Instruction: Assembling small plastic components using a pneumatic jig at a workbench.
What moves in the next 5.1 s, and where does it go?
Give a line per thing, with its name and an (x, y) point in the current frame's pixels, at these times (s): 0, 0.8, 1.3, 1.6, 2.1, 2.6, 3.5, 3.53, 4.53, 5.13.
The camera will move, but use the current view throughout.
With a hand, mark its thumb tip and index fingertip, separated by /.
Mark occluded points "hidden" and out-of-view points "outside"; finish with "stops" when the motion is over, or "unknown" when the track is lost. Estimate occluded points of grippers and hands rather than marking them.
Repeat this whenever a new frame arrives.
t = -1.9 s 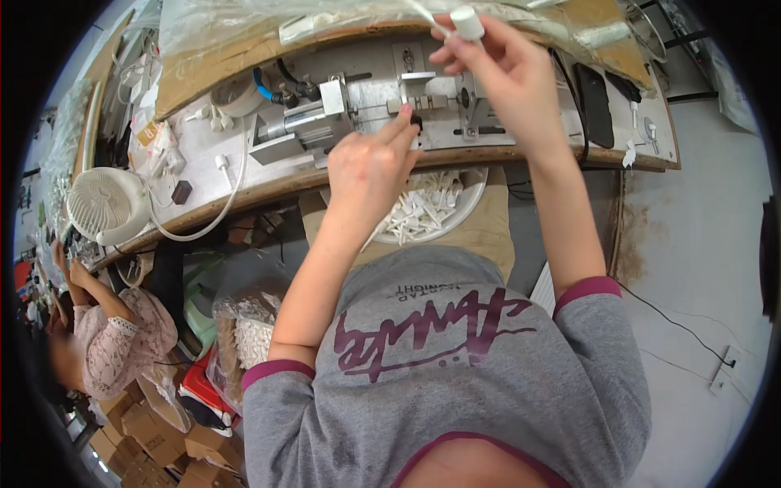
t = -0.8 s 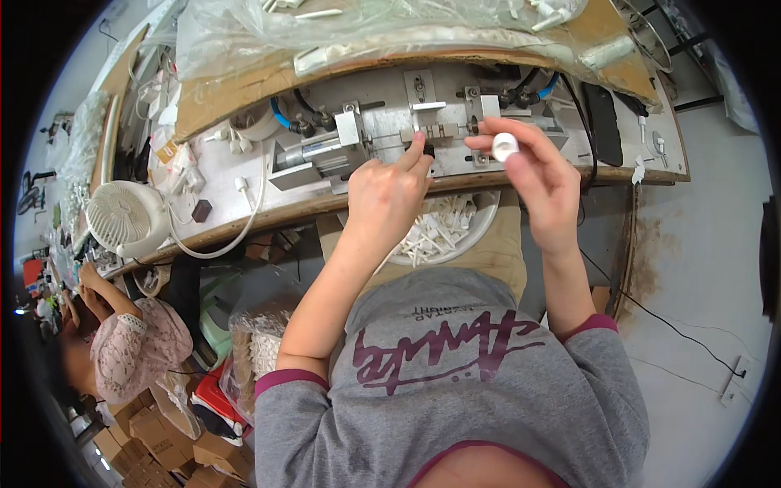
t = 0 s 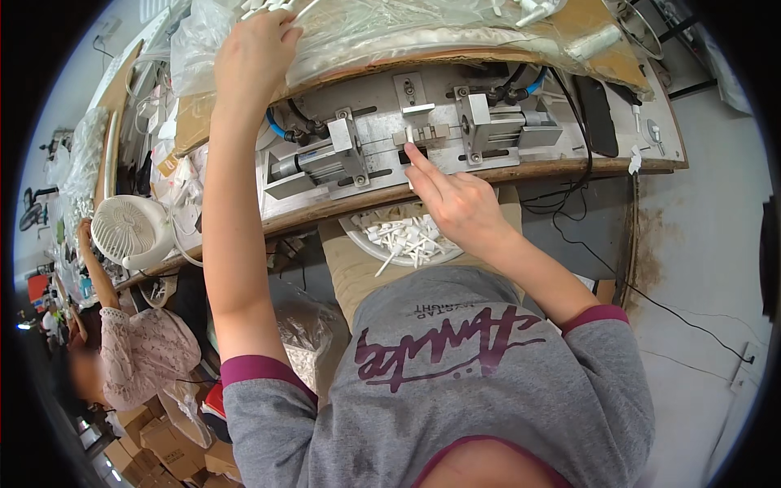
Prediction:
white plastic applicator: (303, 12) (373, 136) (431, 173) (421, 159) (411, 131) (411, 129) hidden hidden hidden hidden
bunch of white plastic applicators: hidden hidden hidden hidden hidden outside outside outside (508, 78) (498, 112)
white plastic applicator: hidden hidden hidden hidden hidden hidden hidden hidden (404, 147) (410, 130)
left hand: (298, 25)/(290, 18) (381, 172)/(376, 142) (430, 213)/(431, 189) (425, 200)/(422, 178) (420, 181)/(420, 161) (422, 183)/(421, 164) (404, 79)/(378, 41) (388, 61)/(366, 31) (412, 186)/(407, 158) (419, 181)/(420, 161)
right hand: (436, 193)/(421, 172) (400, 78)/(406, 60) outside (362, 15)/outside (424, 19)/outside outside outside outside (525, 78)/(512, 65) (512, 118)/(501, 103)

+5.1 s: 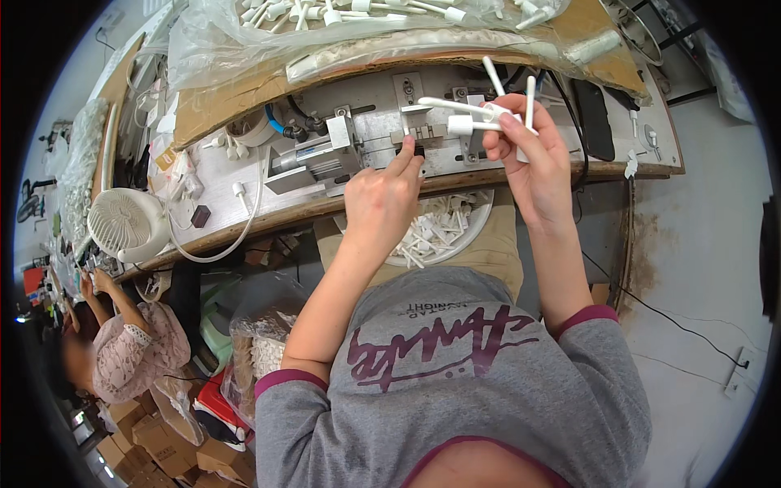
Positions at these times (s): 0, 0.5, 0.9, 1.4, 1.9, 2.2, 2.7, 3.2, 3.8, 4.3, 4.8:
bunch of white plastic applicators: (494, 113) (478, 130) (492, 121) (489, 130) (495, 152) (491, 152) (466, 162) (489, 146) (503, 156) (461, 147) (406, 147)
white plastic applicator: hidden (451, 179) (406, 137) (406, 135) hidden hidden hidden hidden hidden hidden hidden
white plastic applicator: hidden hidden hidden hidden (404, 154) (406, 131) hidden hidden hidden hidden hidden
white plastic applicator: hidden hidden hidden hidden hidden hidden (419, 141) (406, 152) (406, 130) (408, 134) hidden
left hand: (415, 181)/(415, 161) (438, 216)/(436, 177) (414, 183)/(414, 165) (423, 183)/(423, 152) (414, 185)/(413, 157) (416, 183)/(419, 159) (445, 187)/(436, 154) (411, 183)/(417, 160) (402, 189)/(417, 162) (427, 188)/(433, 153) (413, 188)/(414, 168)
right hand: (508, 120)/(497, 105) (488, 132)/(475, 119) (506, 125)/(491, 108) (498, 133)/(493, 121) (475, 148)/(464, 135) (480, 146)/(465, 129) (449, 161)/(438, 150) (466, 144)/(448, 146) (514, 139)/(479, 158) (458, 138)/(448, 136) outside

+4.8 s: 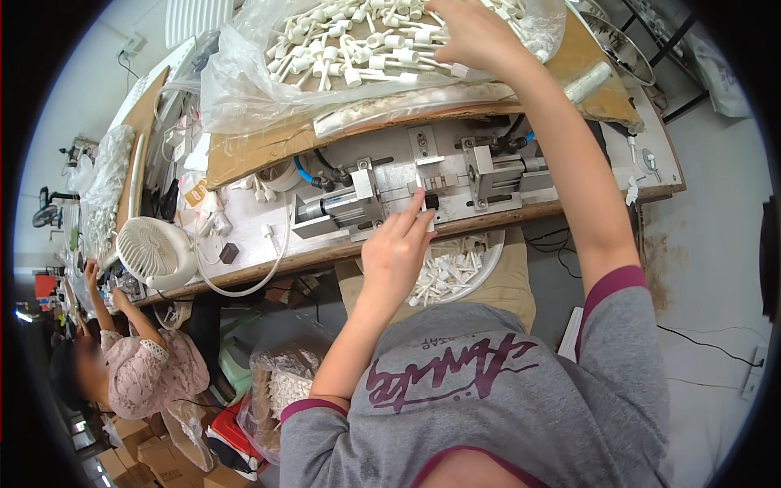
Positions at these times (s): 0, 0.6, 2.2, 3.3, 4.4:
bunch of white plastic applicators: (422, 195) (421, 179) hidden hidden hidden
bunch of white plastic applicators: hidden (434, 34) (449, 139) (510, 172) (514, 181)
white plastic applicator: hidden hidden (454, 194) (423, 185) hidden
white plastic applicator: hidden hidden hidden (504, 214) (423, 183)
left hand: (429, 233)/(429, 215) (433, 228)/(429, 211) (456, 225)/(455, 197) (432, 229)/(431, 212) (431, 229)/(431, 209)
right hand: (432, 40)/(438, 17) (422, 43)/(433, 25) (434, 115)/(429, 141) (489, 150)/(478, 153) (486, 167)/(484, 151)

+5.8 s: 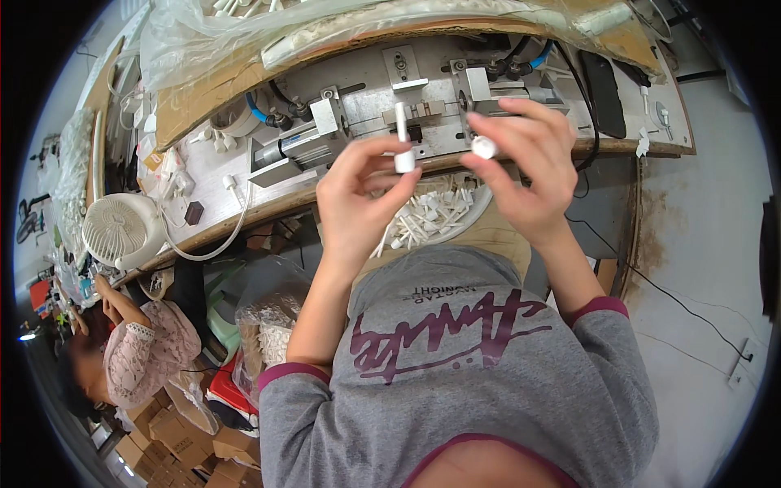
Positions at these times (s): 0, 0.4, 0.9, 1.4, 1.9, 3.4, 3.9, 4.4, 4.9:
white plastic applicator: (403, 140) (360, 162) (339, 177) (398, 191) hidden hidden hidden hidden hidden
white plastic applicator: (483, 146) (408, 134) (401, 111) (420, 132) (656, 106) (650, 102) stops
white plastic applicator: hidden hidden hidden hidden hidden (419, 122) (402, 107) (404, 119) hidden
white plastic applicator: hidden hidden hidden hidden hidden (453, 89) (485, 105) (426, 128) (404, 107)
left hand: (414, 170)/(407, 147) (373, 177)/(357, 146) (369, 191)/(360, 151) (404, 226)/(395, 184) (449, 222)/(437, 147) (428, 172)/(422, 134) (416, 163)/(415, 142) (418, 178)/(417, 154) (343, 79)/(331, 60)
right hand: (470, 157)/(475, 120) (422, 176)/(406, 156) (427, 160)/(410, 144) (438, 163)/(434, 138) (649, 116)/(650, 118) (441, 81)/(427, 75) (477, 136)/(481, 92) (441, 167)/(439, 147) (424, 159)/(425, 155)

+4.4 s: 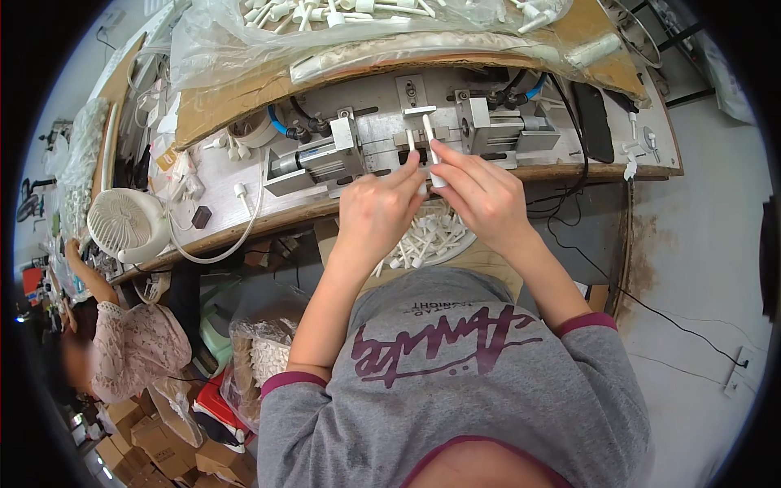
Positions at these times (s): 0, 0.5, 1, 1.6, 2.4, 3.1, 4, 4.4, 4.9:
white plastic applicator: (432, 151) (412, 131) (408, 134) (420, 201) hidden hidden hidden hidden hidden
white plastic applicator: hidden hidden hidden outside (401, 45) (354, 141) (408, 132) (411, 130) (418, 157)
white plastic applicator: hidden hidden hidden hidden (448, 114) (411, 136) hidden hidden hidden
left hand: (421, 198)/(422, 175) (366, 101)/(357, 82) (340, 27)/outside (352, 9)/outside (401, 37)/(421, 35) (371, 180)/(349, 125) (416, 184)/(416, 164) (421, 183)/(420, 164) (431, 205)/(430, 162)
right hand: (443, 188)/(443, 168) (428, 180)/(428, 177) (423, 183)/(425, 177) (428, 251)/(425, 225) (428, 131)/(436, 91) (426, 189)/(424, 179) (359, 11)/(362, 10) outside (478, 127)/(465, 119)

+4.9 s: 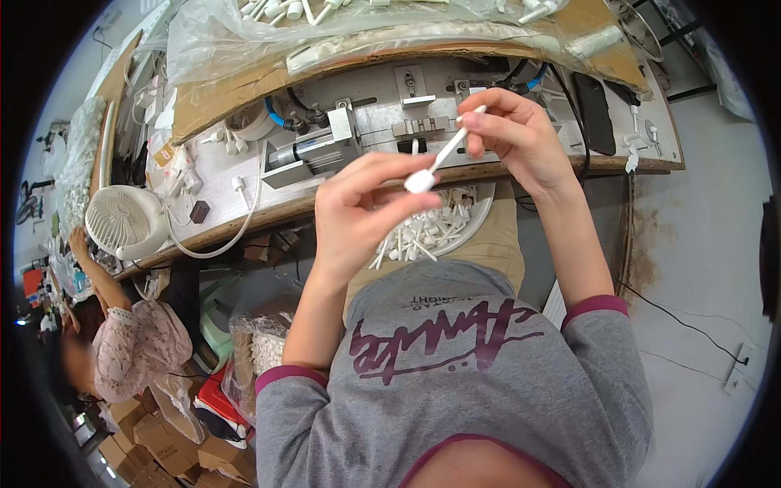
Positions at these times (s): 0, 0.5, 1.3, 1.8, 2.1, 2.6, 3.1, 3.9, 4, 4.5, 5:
white plastic applicator: (439, 159) (407, 124) (436, 179) hidden hidden hidden hidden hidden hidden hidden hidden
white plastic applicator: hidden hidden (640, 128) (465, 193) (443, 213) (449, 228) (444, 235) (404, 121) (409, 137) hidden hidden
small white plastic tip: (476, 112) (529, 130) (509, 140) (495, 149) (471, 171) (472, 187) hidden hidden hidden hidden hidden
white basin of plastic parts: (433, 223) (433, 223) (433, 223) (433, 223) (433, 223) (433, 223) (433, 223) (433, 223) (433, 223) (416, 223) (416, 228)
left hand: (429, 196)/(428, 152) (422, 176)/(417, 154) (444, 235)/(434, 189) (465, 235)/(469, 191) (440, 253)/(445, 221) (441, 265)/(446, 238) (435, 258)/(442, 232) (417, 173)/(413, 155) (410, 182)/(402, 169) (346, 220)/(330, 212) (356, 232)/(336, 235)
right hand: (476, 116)/(463, 107) (543, 125)/(529, 118) (636, 132)/(639, 130) (501, 128)/(490, 131) (464, 142)/(472, 154) (461, 165)/(478, 170) (440, 186)/(459, 189) (445, 234)/(435, 223) (430, 247)/(410, 239) (413, 219)/(390, 214) (405, 234)/(389, 220)

